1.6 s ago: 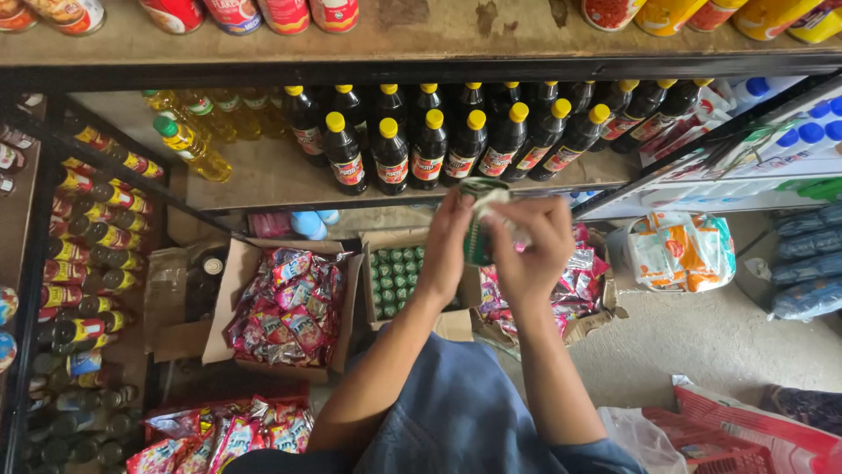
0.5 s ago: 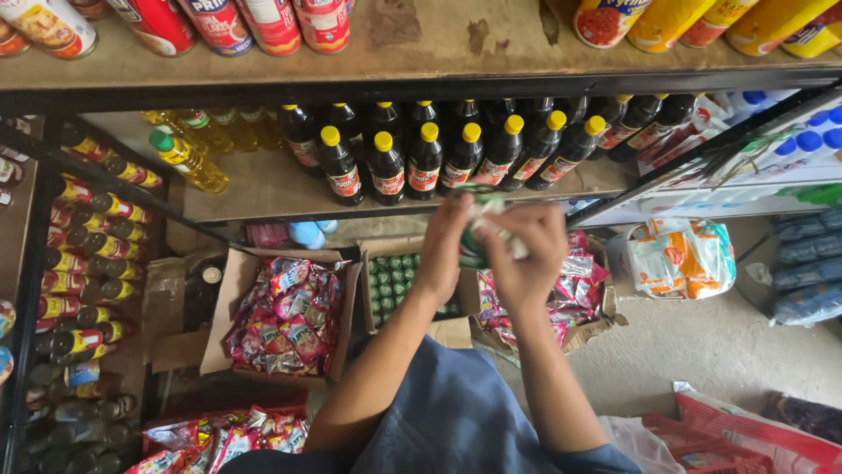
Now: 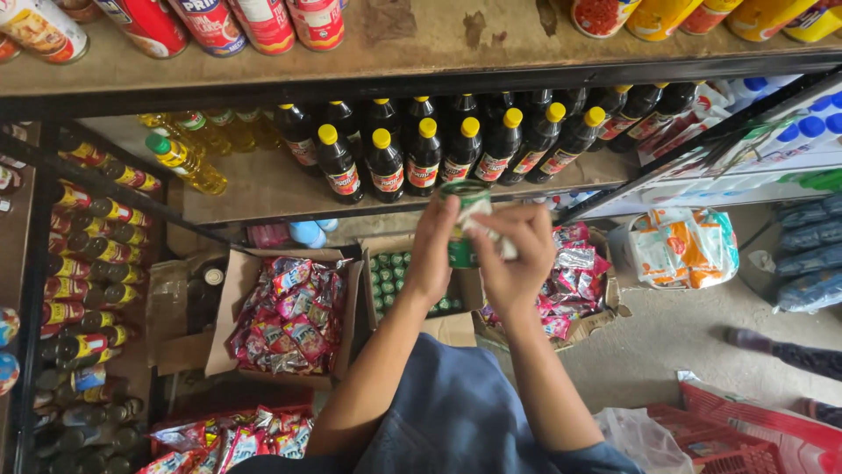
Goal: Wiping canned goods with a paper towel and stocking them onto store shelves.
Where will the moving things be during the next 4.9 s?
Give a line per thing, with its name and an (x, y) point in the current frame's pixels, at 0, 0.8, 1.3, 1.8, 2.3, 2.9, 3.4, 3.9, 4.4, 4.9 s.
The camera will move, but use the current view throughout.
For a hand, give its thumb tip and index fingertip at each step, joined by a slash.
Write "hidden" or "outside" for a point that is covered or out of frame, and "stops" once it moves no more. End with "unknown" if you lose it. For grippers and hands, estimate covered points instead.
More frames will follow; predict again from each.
green Mega sardine can: (466, 224) (466, 226) (475, 217) (511, 217) (581, 227) (572, 229) (478, 224) (482, 229) (497, 221) (481, 215)
crumpled white paper towel: (482, 219) (486, 220) (499, 213) (541, 217) (610, 239) (596, 244) (490, 216) (490, 211) (512, 227) (496, 220)
left hand: (464, 200)/(472, 183) (487, 242)/(480, 194) (491, 220)/(481, 186) (529, 221)/(521, 188) (593, 237)/(602, 199) (583, 237)/(592, 203) (499, 231)/(496, 192) (498, 238)/(486, 202) (524, 229)/(516, 193) (497, 216)/(491, 187)
right hand: (471, 224)/(476, 217) (491, 228)/(483, 220) (503, 215)/(502, 212) (537, 227)/(537, 225) (601, 244)/(606, 235) (593, 247)/(597, 240) (486, 207)/(488, 205) (489, 203)/(482, 200) (501, 224)/(500, 218) (493, 224)/(485, 222)

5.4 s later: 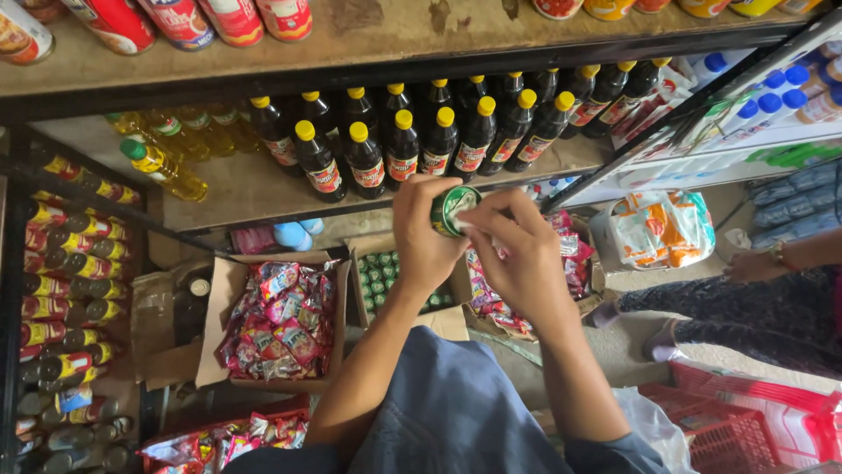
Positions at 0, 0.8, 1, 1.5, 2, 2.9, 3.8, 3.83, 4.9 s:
green Mega sardine can: (455, 212) (460, 214) (462, 213) (452, 212) (426, 200) (432, 206) (421, 217) (420, 213) (408, 163)
crumpled white paper towel: (466, 217) (483, 216) (467, 222) (461, 229) (477, 199) (426, 230) (417, 222) (410, 231) (400, 196)
left hand: (472, 213)/(461, 183) (484, 211)/(466, 183) (490, 212)/(476, 189) (467, 210)/(457, 184) (471, 202)/(430, 176) (406, 179)/(443, 190) (400, 189)/(437, 199) (395, 186)/(433, 197) (385, 132)/(422, 149)
right hand: (467, 224)/(457, 219) (491, 215)/(474, 221) (475, 223)/(456, 225) (469, 233)/(448, 243) (489, 205)/(475, 208) (442, 232)/(431, 231) (434, 220)/(422, 216) (430, 227)/(417, 225) (415, 193)/(403, 186)

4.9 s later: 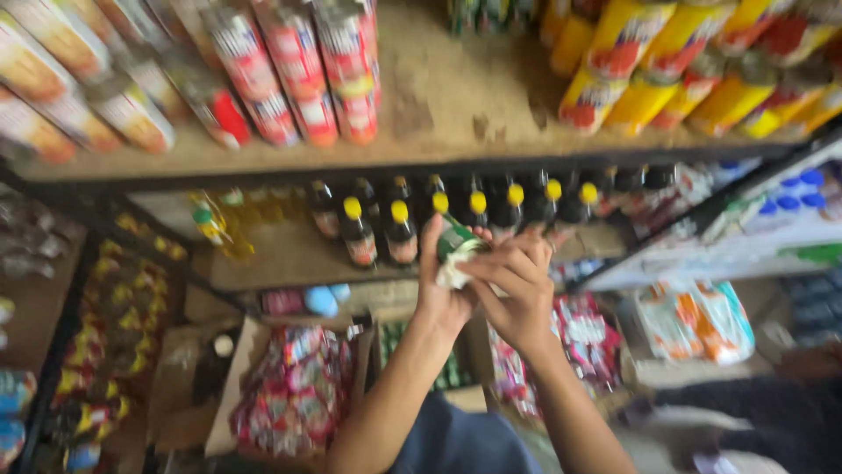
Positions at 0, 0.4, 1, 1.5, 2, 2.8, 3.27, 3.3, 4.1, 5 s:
green Mega sardine can: (458, 244) (448, 116) outside outside hidden hidden hidden hidden hidden hidden
crumpled white paper towel: (453, 273) (499, 111) (464, 110) (465, 110) (496, 170) (486, 395) (474, 405) (474, 402) (491, 362) (480, 337)
green Mega sardine can: hidden hidden hidden hidden hidden hidden (459, 366) (459, 365) (472, 339) (454, 320)
left hand: (441, 217)/(470, 233) (455, 101)/(442, 86) outside outside (487, 183)/(491, 159) (465, 392)/(469, 375) (461, 377)/(462, 367) (461, 375)/(461, 366) (477, 347)/(474, 330) (454, 304)/(456, 293)
right hand: (465, 271)/(457, 264) (495, 115)/(505, 106) (470, 119)/(472, 116) (468, 119)/(476, 116) (499, 175)/(503, 165) (477, 396)/(486, 387) (466, 406)/(473, 397) (467, 404)/(474, 395) (485, 364)/(492, 359) (434, 376)/(451, 326)

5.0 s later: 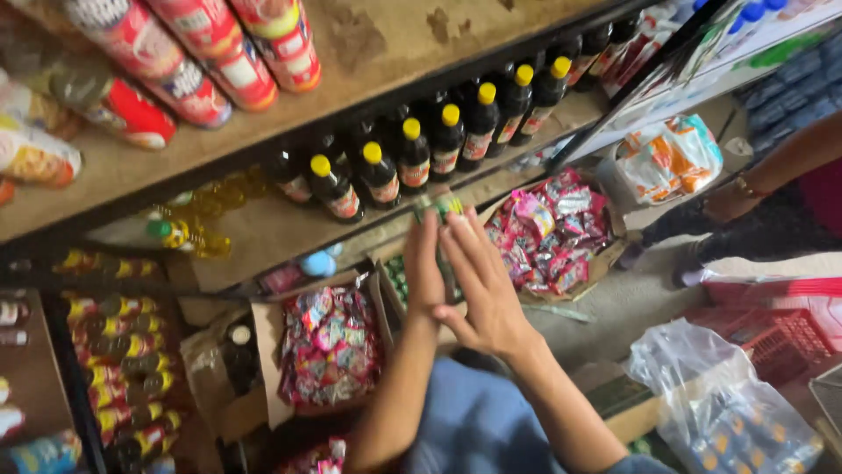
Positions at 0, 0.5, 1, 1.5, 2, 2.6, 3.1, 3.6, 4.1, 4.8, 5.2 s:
crumpled white paper towel: (486, 244) (464, 198) (443, 187) (448, 167) (451, 158) (446, 213) (462, 208) (486, 171) (491, 171) (530, 209) (526, 215)
green Mega sardine can: (443, 224) (445, 202) (437, 183) (429, 191) (434, 183) (437, 177) (457, 182) (455, 197) (463, 213) (507, 192) (499, 196)
left hand: (437, 198)/(438, 186) (442, 183)/(427, 168) (415, 173)/(438, 173) (440, 215)/(427, 170) (421, 209)/(429, 165) (421, 171)/(428, 148) (437, 166)/(453, 177) (444, 181)/(463, 169) (452, 194)/(469, 172) (512, 185)/(513, 165) (535, 211)/(514, 178)
right hand: (431, 318)/(440, 233) (450, 306)/(455, 224) (427, 283)/(437, 209) (415, 252)/(425, 181) (415, 246)/(430, 176) (415, 285)/(434, 219) (429, 281)/(445, 215) (440, 256)/(459, 182) (448, 258)/(466, 183) (472, 282)/(505, 215) (523, 301)/(586, 247)

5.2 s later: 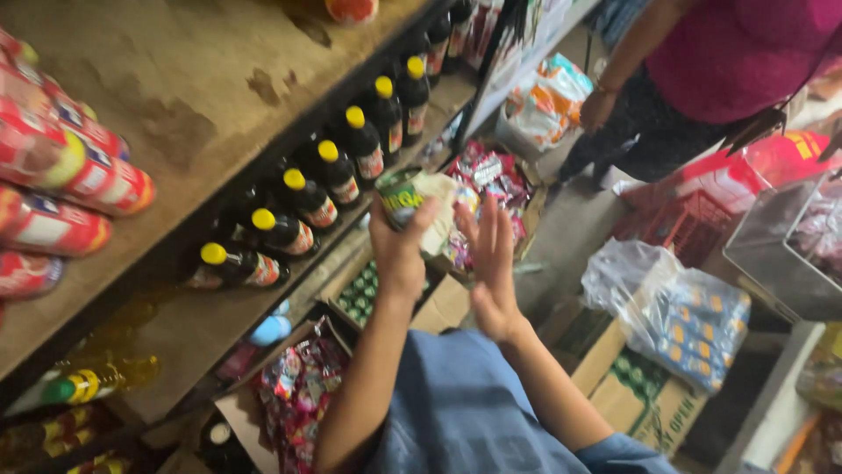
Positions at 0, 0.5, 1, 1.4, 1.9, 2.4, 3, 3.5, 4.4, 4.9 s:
crumpled white paper towel: (437, 204) (421, 213) (408, 218) (307, 249) (296, 241) (286, 185) (305, 230) (305, 240) (324, 229) (308, 204)
green Mega sardine can: (403, 200) (391, 206) (376, 215) (285, 241) (274, 230) (285, 229) (280, 218) (280, 221) (304, 227) (302, 241)
left hand: (442, 199)/(408, 173) (418, 205)/(389, 182) (410, 207)/(375, 185) (268, 229)/(266, 209) (244, 240)/(263, 211) (289, 250)/(287, 207) (265, 207)/(265, 185) (256, 217)/(278, 197) (287, 226)/(300, 209) (303, 242)/(301, 199)
right hand: (475, 293)/(506, 210) (586, 409)/(628, 393) (429, 274)/(437, 217) (322, 325)/(297, 258) (313, 337)/(273, 260) (302, 287)/(262, 200) (320, 335)/(284, 249) (322, 335)/(282, 264) (332, 321)/(299, 252) (315, 301)/(280, 226)

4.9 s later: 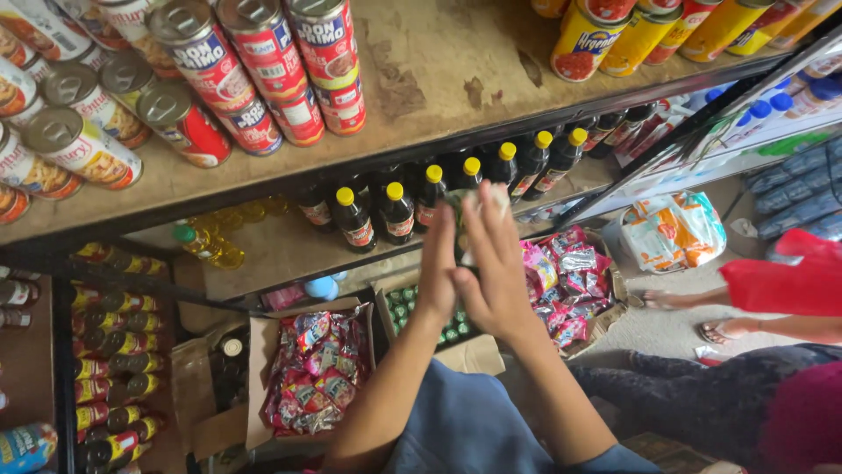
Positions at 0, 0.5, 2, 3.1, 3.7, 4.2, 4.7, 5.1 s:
crumpled white paper towel: (499, 199) (465, 190) (356, 29) (471, 70) hidden hidden hidden hidden
green Mega sardine can: (460, 224) (432, 194) (310, 34) (425, 64) (559, 185) (615, 235) (671, 273) (711, 291)
Harmony paper towel pack: hidden hidden hidden outside (458, 84) (638, 113) (773, 187) (802, 212)
left hand: (460, 226)/(463, 193) (423, 179)/(450, 163) unknown
right hand: (454, 275)/(464, 203) (438, 241)/(455, 173) (305, 32)/outside (432, 70)/outside (579, 156)/(555, 128) (641, 204)/(629, 190) (705, 255)/(713, 244) (752, 274)/(753, 269)

